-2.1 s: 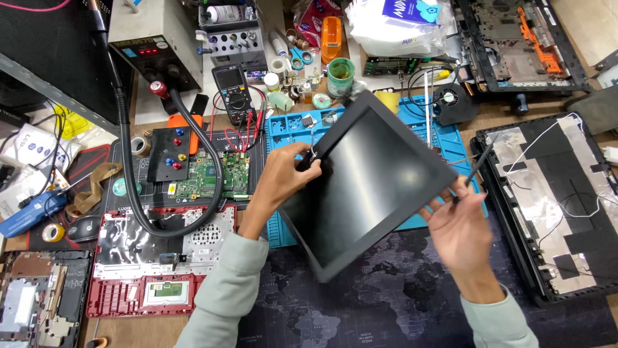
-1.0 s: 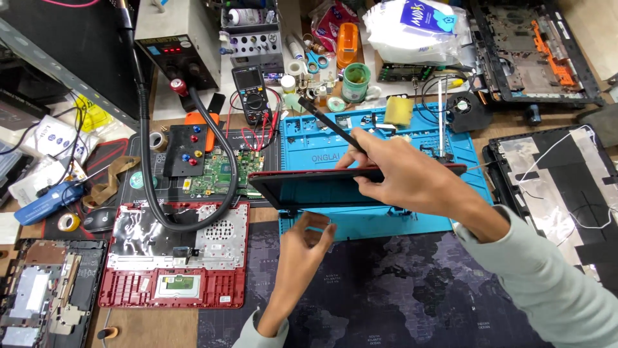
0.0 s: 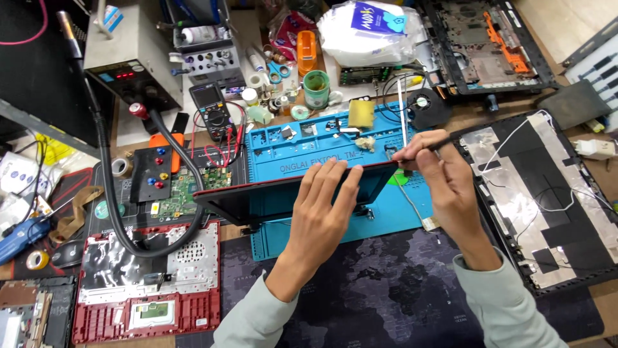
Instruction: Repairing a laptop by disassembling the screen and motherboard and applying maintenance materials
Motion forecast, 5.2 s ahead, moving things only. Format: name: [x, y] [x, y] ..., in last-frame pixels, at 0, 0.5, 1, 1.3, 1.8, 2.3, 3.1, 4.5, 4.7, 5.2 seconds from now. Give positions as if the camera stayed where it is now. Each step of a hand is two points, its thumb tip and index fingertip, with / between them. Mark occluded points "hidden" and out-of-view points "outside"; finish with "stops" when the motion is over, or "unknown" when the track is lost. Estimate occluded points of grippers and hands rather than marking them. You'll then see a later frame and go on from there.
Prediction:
laptop screen panel in red lid: [295, 196] [297, 193] [295, 189] [294, 187] [294, 190] [296, 175] [308, 198] [315, 204] stops
black Acer screen bezel: [295, 199] [297, 195] [295, 191] [294, 189] [293, 191] [296, 176] [308, 198] [315, 204] stops
black plastic pry tool: [442, 143] [456, 154] [426, 166] [407, 183] [400, 186] [404, 177] [412, 197] hidden hidden hidden
left hand: [356, 185]/[360, 167] [363, 174]/[386, 160] [369, 160]/[381, 153] [369, 157]/[379, 149] [368, 162]/[369, 151] [314, 151]/[300, 138] [323, 161]/[313, 152] [289, 173]/[283, 163] [262, 198]/[252, 187] [254, 217]/[244, 205]
right hand: [424, 149]/[411, 161] [424, 160]/[427, 158] [402, 170]/[406, 171] [383, 191]/[386, 190] [385, 191]/[387, 189] [380, 188]/[383, 185] [392, 212]/[393, 208] [366, 204]/[373, 189] [370, 201]/[374, 185] [373, 196]/[379, 187]

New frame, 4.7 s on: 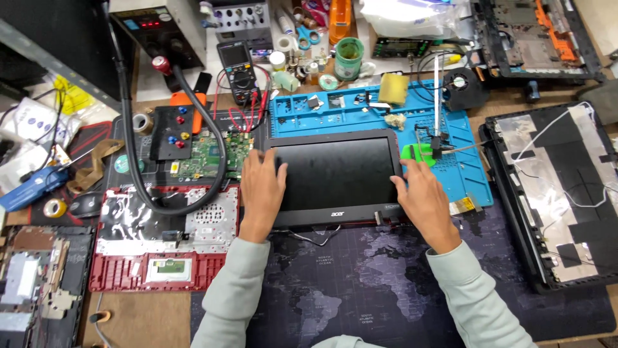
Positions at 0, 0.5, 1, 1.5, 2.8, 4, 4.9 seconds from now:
black Acer screen bezel: [333, 178] [334, 178] [333, 178] [335, 171] [266, 201] [168, 267] [170, 263]
left hand: [284, 166]/[274, 153] [274, 184]/[265, 171] [271, 182]/[264, 169] [267, 180]/[263, 164] [181, 204]/[180, 190] [190, 215]/[182, 202] [199, 198]/[189, 207]
right hand: [394, 178]/[400, 163] [396, 174]/[403, 166] [399, 175]/[405, 165] [403, 169]/[414, 158] [368, 186]/[356, 188] [234, 264]/[243, 247] [244, 261]/[251, 245]

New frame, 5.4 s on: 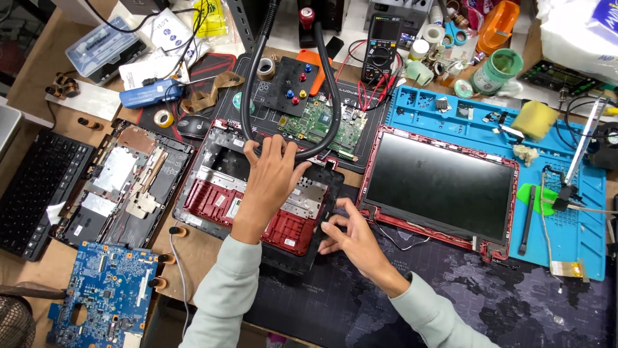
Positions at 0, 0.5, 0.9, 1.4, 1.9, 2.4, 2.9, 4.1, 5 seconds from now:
black Acer screen bezel: [259, 201] [255, 191] [256, 189] [256, 188] [256, 188] [257, 188] [255, 189] [273, 196] [270, 193]
left hand: [310, 164]/[292, 156] [302, 167]/[292, 160] [298, 168]/[292, 161] [295, 168]/[292, 158] [300, 170]/[297, 159] [300, 168]/[292, 153] [209, 144]/[202, 148] [240, 154]/[211, 138] [426, 205]/[435, 180]
right hand: [324, 224]/[326, 205] [317, 212]/[322, 190] [319, 224]/[330, 190] [314, 222]/[319, 190] [317, 221]/[321, 192] [319, 228]/[324, 194] [314, 236]/[315, 204] [328, 246]/[327, 222] [521, 215]/[521, 216]

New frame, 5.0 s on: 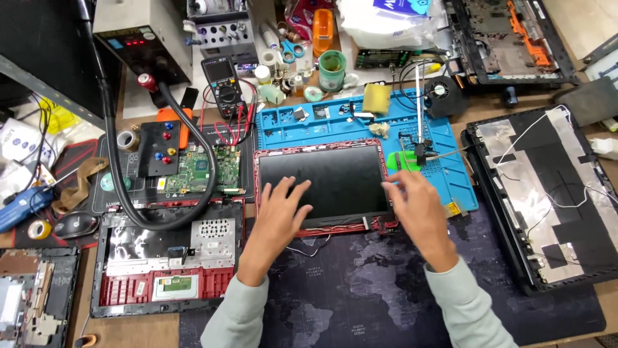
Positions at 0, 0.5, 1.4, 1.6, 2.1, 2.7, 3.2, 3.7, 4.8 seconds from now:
black plastic pry tool: [398, 164] [388, 167] [370, 173] [337, 159] [224, 71] hidden hidden hidden hidden
precision screwdriver with blue cap: hidden hidden hidden hidden hidden hidden [203, 38] [191, 45] [271, 181]
left hand: [312, 208]/[311, 183] [313, 201]/[312, 189] [292, 186]/[288, 174] [265, 165]/[263, 147] [226, 114]/[227, 99] [215, 114]/[222, 104] [213, 115]/[221, 105] [213, 114]/[221, 105] [255, 192]/[262, 180]
right hand: [385, 185]/[388, 185] [395, 197]/[401, 179] [370, 180]/[360, 160] [336, 147]/[337, 127] [215, 40]/[216, 38] [203, 31]/[203, 28] [204, 44]/[200, 28] [187, 46]/[185, 35] [275, 185]/[288, 158]

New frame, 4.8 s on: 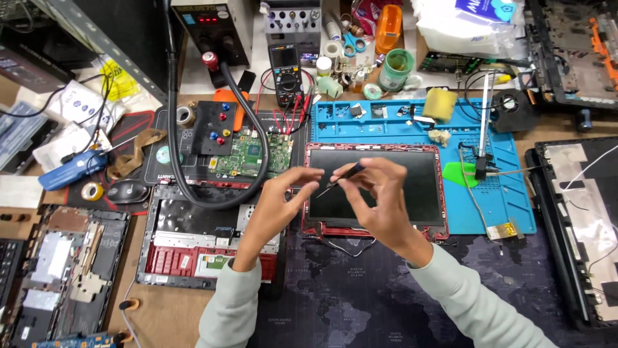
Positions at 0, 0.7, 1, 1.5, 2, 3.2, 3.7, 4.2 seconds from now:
precision screwdriver with blue cap: [342, 178] [313, 193] [311, 191] [306, 194] [292, 193] [307, 191] [297, 192] [292, 198]
left hand: [319, 186]/[326, 175] [312, 204]/[318, 199] [312, 203]/[317, 200] [305, 203]/[314, 200] [300, 203]/[307, 195] [307, 206]/[313, 204] [312, 211]/[304, 207] [306, 210]/[303, 207]
right hand: [343, 182]/[365, 157] [316, 197]/[319, 179] [315, 197]/[317, 179] [297, 203]/[303, 188] [292, 203]/[286, 201] [306, 196]/[311, 185] [301, 196]/[302, 188] [296, 207]/[287, 199]

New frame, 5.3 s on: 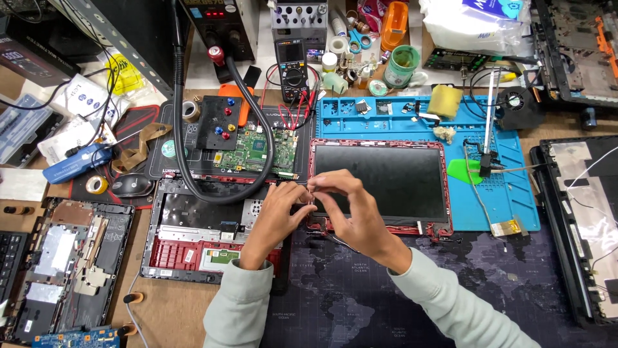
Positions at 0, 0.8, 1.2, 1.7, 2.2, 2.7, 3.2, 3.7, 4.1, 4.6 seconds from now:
precision screwdriver with blue cap: [311, 190] [378, 180] [386, 174] [399, 160] [440, 126] [423, 141] [425, 141] [434, 135] stops
left hand: [315, 209]/[310, 202] [321, 204]/[320, 202] [320, 195]/[321, 192] [330, 177]/[331, 175] [328, 182]/[328, 180] [343, 194]/[342, 193] [341, 160]/[338, 159] [338, 123]/[341, 120] [329, 126]/[337, 124] [333, 132]/[343, 126]
right hand: [318, 194]/[317, 181] [398, 176]/[431, 161] [411, 169]/[446, 158] [428, 151]/[466, 148] [452, 115]/[494, 96] [420, 137]/[431, 113] [424, 139]/[434, 112] [434, 131]/[442, 106] stops

